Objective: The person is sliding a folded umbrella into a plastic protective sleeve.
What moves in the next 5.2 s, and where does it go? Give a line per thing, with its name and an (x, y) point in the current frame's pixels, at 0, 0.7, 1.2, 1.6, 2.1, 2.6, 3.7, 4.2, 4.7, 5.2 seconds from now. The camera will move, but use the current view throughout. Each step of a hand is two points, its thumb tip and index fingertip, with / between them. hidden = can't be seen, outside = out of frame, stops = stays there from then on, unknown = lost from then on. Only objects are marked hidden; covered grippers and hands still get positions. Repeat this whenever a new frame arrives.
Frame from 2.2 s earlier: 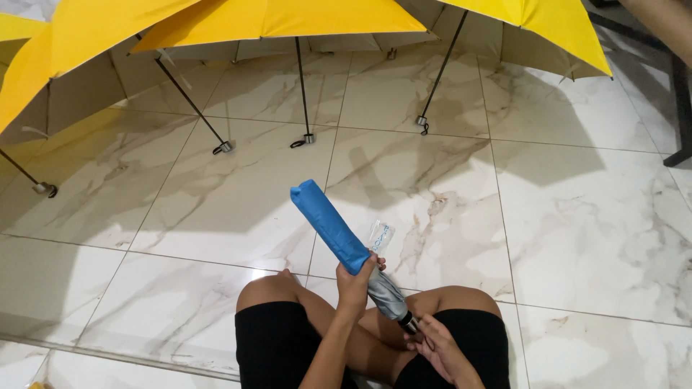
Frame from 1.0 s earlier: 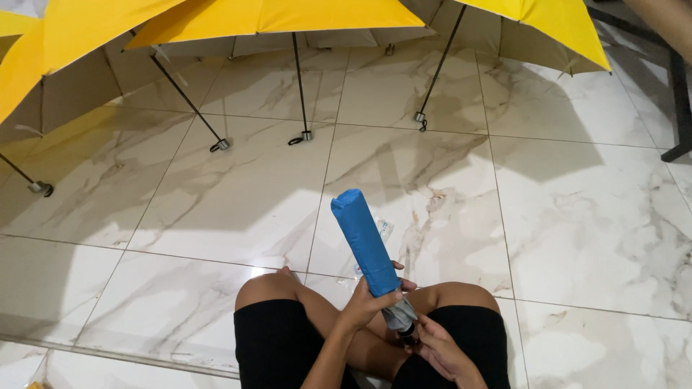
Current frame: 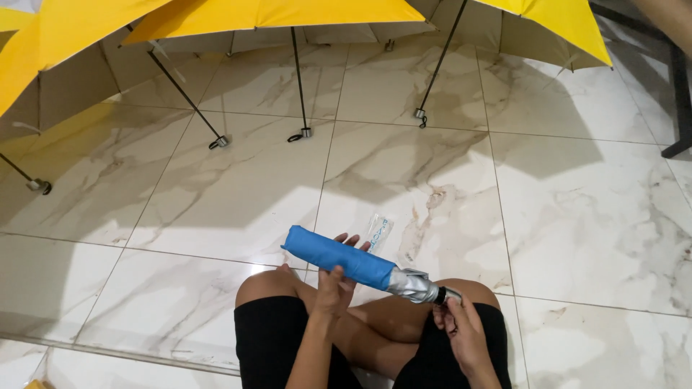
folded umbrella with blue fabric cover: (365, 268) (357, 272) (363, 280) (375, 264) (363, 274) (363, 272) (339, 286) (341, 288) (338, 280) (353, 290)
left hand: (339, 268)/(345, 236) (341, 253)/(334, 254) (352, 260)/(348, 258) (400, 272)/(379, 249) (387, 272)/(365, 253) (382, 275)/(372, 254) (293, 273)/(319, 262) (302, 268)/(329, 261) (307, 258)/(322, 257) (338, 267)/(344, 263)
right hand: (452, 298)/(440, 295) (432, 289)/(435, 274) (419, 299)/(428, 276) (406, 303)/(420, 280) (418, 295)/(422, 277) (415, 295)/(426, 282) (410, 346)/(388, 365) (402, 314)/(395, 307) (402, 316)/(405, 295) (421, 304)/(416, 340)

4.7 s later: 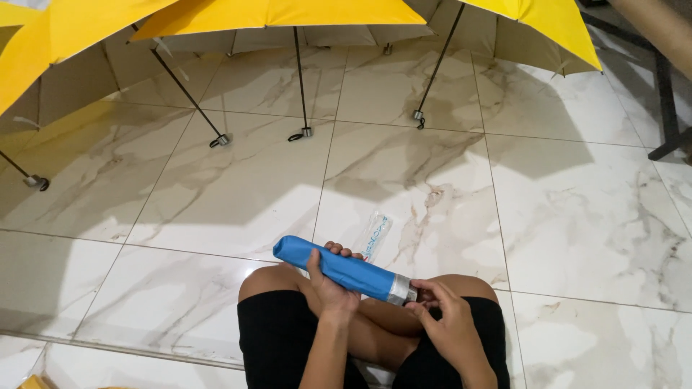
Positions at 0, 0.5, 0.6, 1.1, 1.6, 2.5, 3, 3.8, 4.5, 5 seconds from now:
folded umbrella with blue fabric cover: (345, 270) (360, 280) (363, 280) (391, 284) (415, 333) (408, 307) (411, 301) (409, 312) (405, 318) (402, 320)
clear printed plastic sleeve: (374, 237) (374, 237) (374, 237) (374, 237) (374, 237) (376, 217) (376, 198) (356, 226) (355, 213) (356, 213)
left hand: (316, 248)/(329, 248) (345, 257)/(351, 254) (354, 253)/(358, 254) (386, 257)/(391, 251) (422, 289)/(404, 297) (361, 249)/(352, 247) (360, 234)/(357, 239) (356, 247)/(358, 245) (360, 243)/(356, 243) (378, 250)/(368, 259)
right hand: (408, 304)/(410, 284) (426, 293)/(421, 328) (427, 298)/(421, 318) (391, 343)/(394, 329) (420, 282)/(405, 294) (407, 266)/(419, 258) (408, 261)/(411, 251) (405, 273)/(412, 260) (396, 295)/(395, 284) (393, 296)/(392, 282)

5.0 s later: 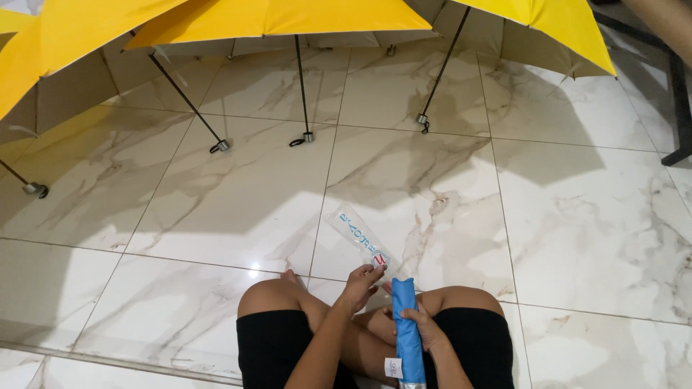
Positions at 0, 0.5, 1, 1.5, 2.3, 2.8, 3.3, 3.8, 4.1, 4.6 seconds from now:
folded umbrella with blue fabric cover: (409, 337) (409, 336) (406, 335) (406, 336) (389, 348) (384, 362) (379, 360) (372, 363) stops
clear printed plastic sleeve: (363, 240) (365, 243) (359, 246) (351, 248) (343, 241) (330, 247) (335, 256) (344, 257) (352, 258) (364, 263)
left hand: (384, 265)/(374, 274) (333, 222)/(332, 222) (322, 215)/(324, 221) (309, 219)/(313, 220) (340, 246)/(351, 239) (337, 246)/(340, 244) (345, 254)/(349, 253) (352, 264)/(359, 259) (362, 270)/(367, 261) (375, 286)/(380, 268)
right hand: (399, 312)/(398, 297) (400, 312)/(384, 289) (398, 313)/(381, 293) (397, 314)/(380, 293) (384, 319)/(364, 297) (371, 333)/(372, 328) (374, 322)/(384, 315) (364, 325)/(378, 313) (365, 326)/(383, 315) (365, 336)/(383, 323)

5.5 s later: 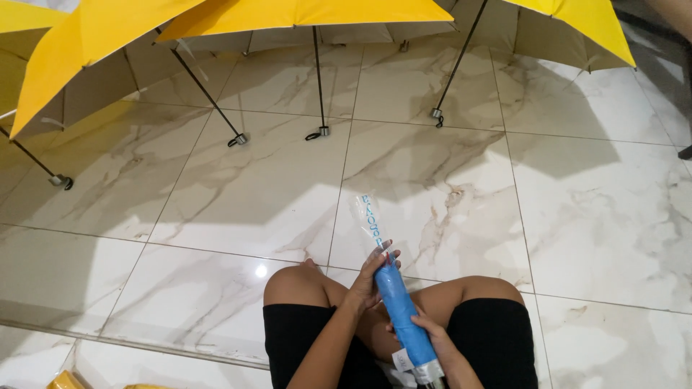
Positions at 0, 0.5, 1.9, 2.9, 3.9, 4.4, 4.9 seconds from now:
folded umbrella with blue fabric cover: (405, 323) (409, 302) (382, 285) (372, 283) (381, 270) stops
clear printed plastic sleeve: (378, 242) (393, 251) (349, 247) (345, 244) (366, 226) stops
left hand: (385, 254)/(389, 243) (399, 258)/(401, 263) (342, 239)/(365, 244) (355, 241)/(358, 247) (385, 252)/(376, 238) (393, 261)/(381, 247) (362, 240)/(371, 238)
right hand: (411, 315)/(397, 298) (425, 317)/(403, 296) (414, 324)/(412, 293) (401, 320)/(400, 290) (399, 310)/(397, 286) (390, 322)/(396, 289) (392, 321)/(391, 298)

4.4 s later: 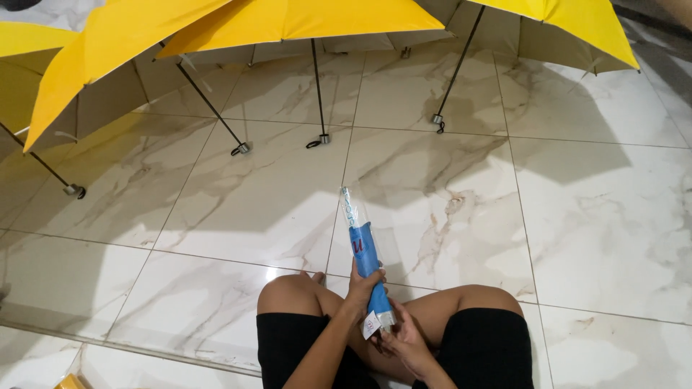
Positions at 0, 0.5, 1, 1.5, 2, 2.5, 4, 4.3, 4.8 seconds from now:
clear printed plastic sleeve: (359, 234) (358, 232) (363, 243) (376, 255) (368, 258) (367, 257) (353, 252) (355, 241) (351, 242)
left hand: (385, 270)/(374, 256) (354, 249)/(364, 247) (366, 253)/(361, 251) (369, 259)/(365, 244) (365, 252)/(366, 247) (364, 253)/(365, 246) (337, 242)/(352, 242) (342, 245)/(363, 245) (353, 245)/(360, 245)
right hand: (382, 332)/(390, 298) (385, 331)/(386, 307) (387, 329)/(388, 305) (389, 328)/(387, 305) (387, 327)/(389, 305) (390, 330)/(395, 302) (398, 314)/(390, 301) (401, 316)/(394, 303) (380, 327)/(399, 290)

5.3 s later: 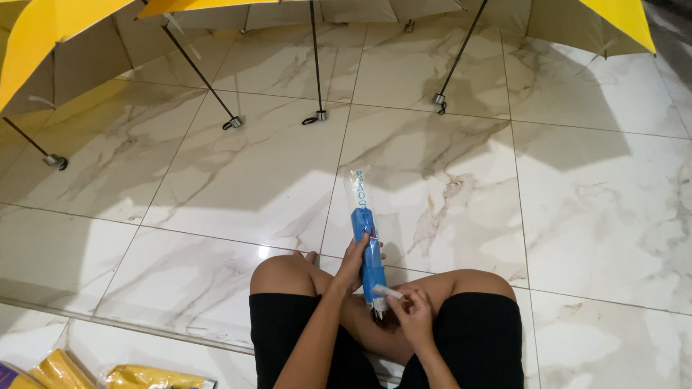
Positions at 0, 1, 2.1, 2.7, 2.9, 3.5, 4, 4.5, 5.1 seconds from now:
folded umbrella with blue fabric cover: (370, 259) (379, 264) (365, 257) (378, 257) (379, 258) (381, 244) (384, 241) (377, 240) (378, 238)
clear printed plastic sleeve: (364, 223) (373, 224) (355, 220) (372, 221) (373, 223) (379, 229) stops
left hand: (367, 234)/(372, 235) (385, 253)/(382, 243) (369, 245)/(371, 235) (385, 257)/(386, 243) (385, 257)/(386, 243) (392, 262)/(391, 248) (394, 263)/(396, 248) (390, 257)/(405, 253) (392, 256)/(392, 247)
right hand: (391, 297)/(395, 293) (392, 295)/(394, 284) (379, 311)/(387, 281) (383, 312)/(391, 275) (385, 313)/(391, 273) (385, 301)/(408, 275) (390, 297)/(397, 282) (394, 294)/(400, 278) (394, 294)/(397, 276)

